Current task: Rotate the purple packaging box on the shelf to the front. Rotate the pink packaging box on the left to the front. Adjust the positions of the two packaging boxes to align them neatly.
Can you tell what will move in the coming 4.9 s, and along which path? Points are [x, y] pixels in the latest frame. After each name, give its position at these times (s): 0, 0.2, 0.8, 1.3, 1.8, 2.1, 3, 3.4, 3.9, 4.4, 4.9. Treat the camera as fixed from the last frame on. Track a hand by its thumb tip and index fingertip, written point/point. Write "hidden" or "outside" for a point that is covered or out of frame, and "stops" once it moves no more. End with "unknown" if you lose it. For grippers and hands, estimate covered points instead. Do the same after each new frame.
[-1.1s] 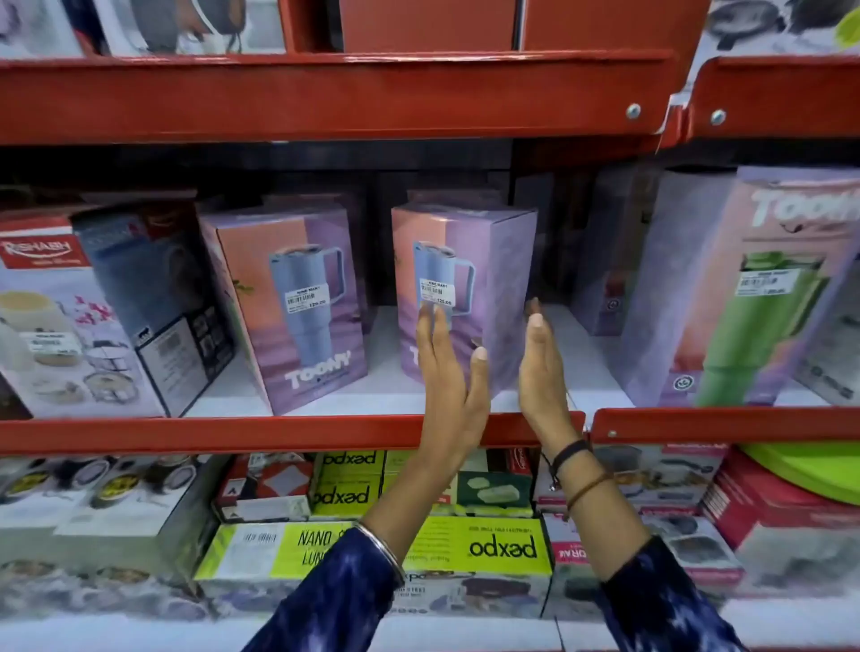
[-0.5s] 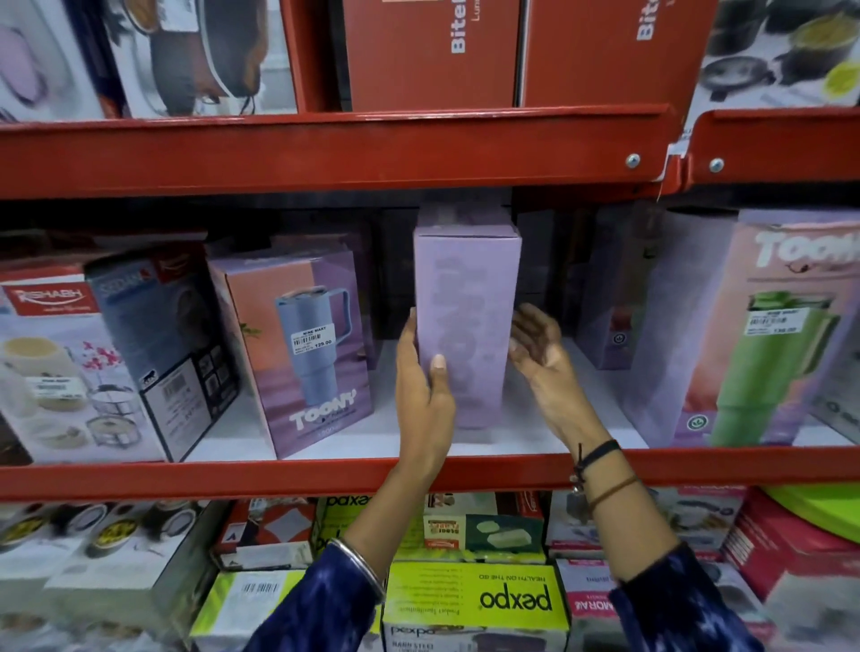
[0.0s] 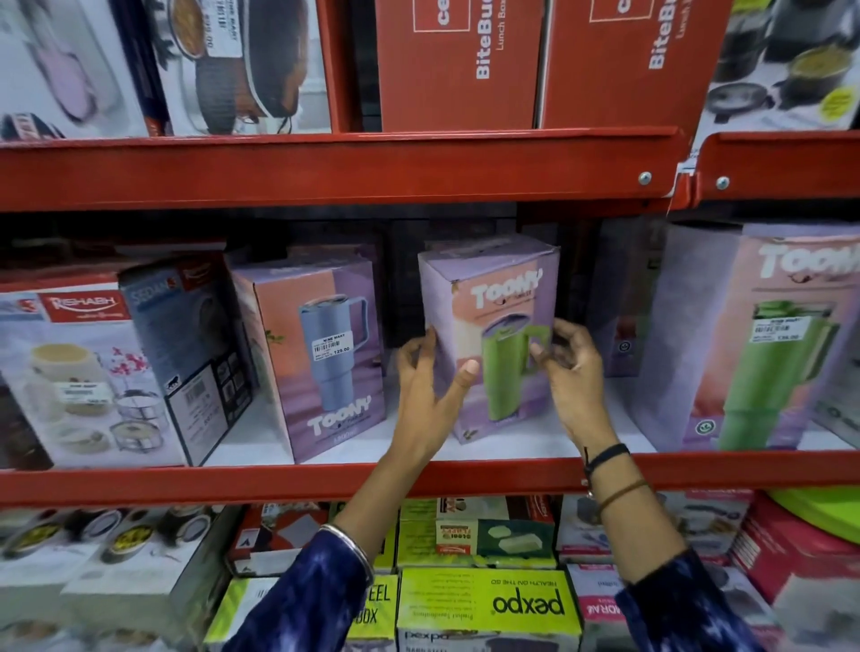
pink and purple Toony tumbler box: [313, 358] [313, 358] [313, 358] [307, 353] [321, 353] [327, 345] [325, 352] [315, 352] [299, 368] stops
left hand: [472, 358]/[435, 322] [449, 352]/[426, 319] [419, 364]/[411, 321] [242, 364]/[236, 327] [261, 356]/[274, 338] [256, 347]/[279, 333] [215, 336]/[255, 316] [215, 369]/[250, 332] [173, 403]/[228, 351] [204, 411]/[220, 367] [397, 384]/[414, 352]
right hand: [532, 348]/[542, 323] [530, 354]/[535, 338] [496, 369]/[518, 348] [296, 396]/[335, 351] [293, 410]/[317, 367] [258, 400]/[353, 348] [351, 392]/[369, 344] [392, 362]/[376, 366] [400, 385]/[374, 385] [400, 404]/[380, 390] [579, 375]/[553, 358]

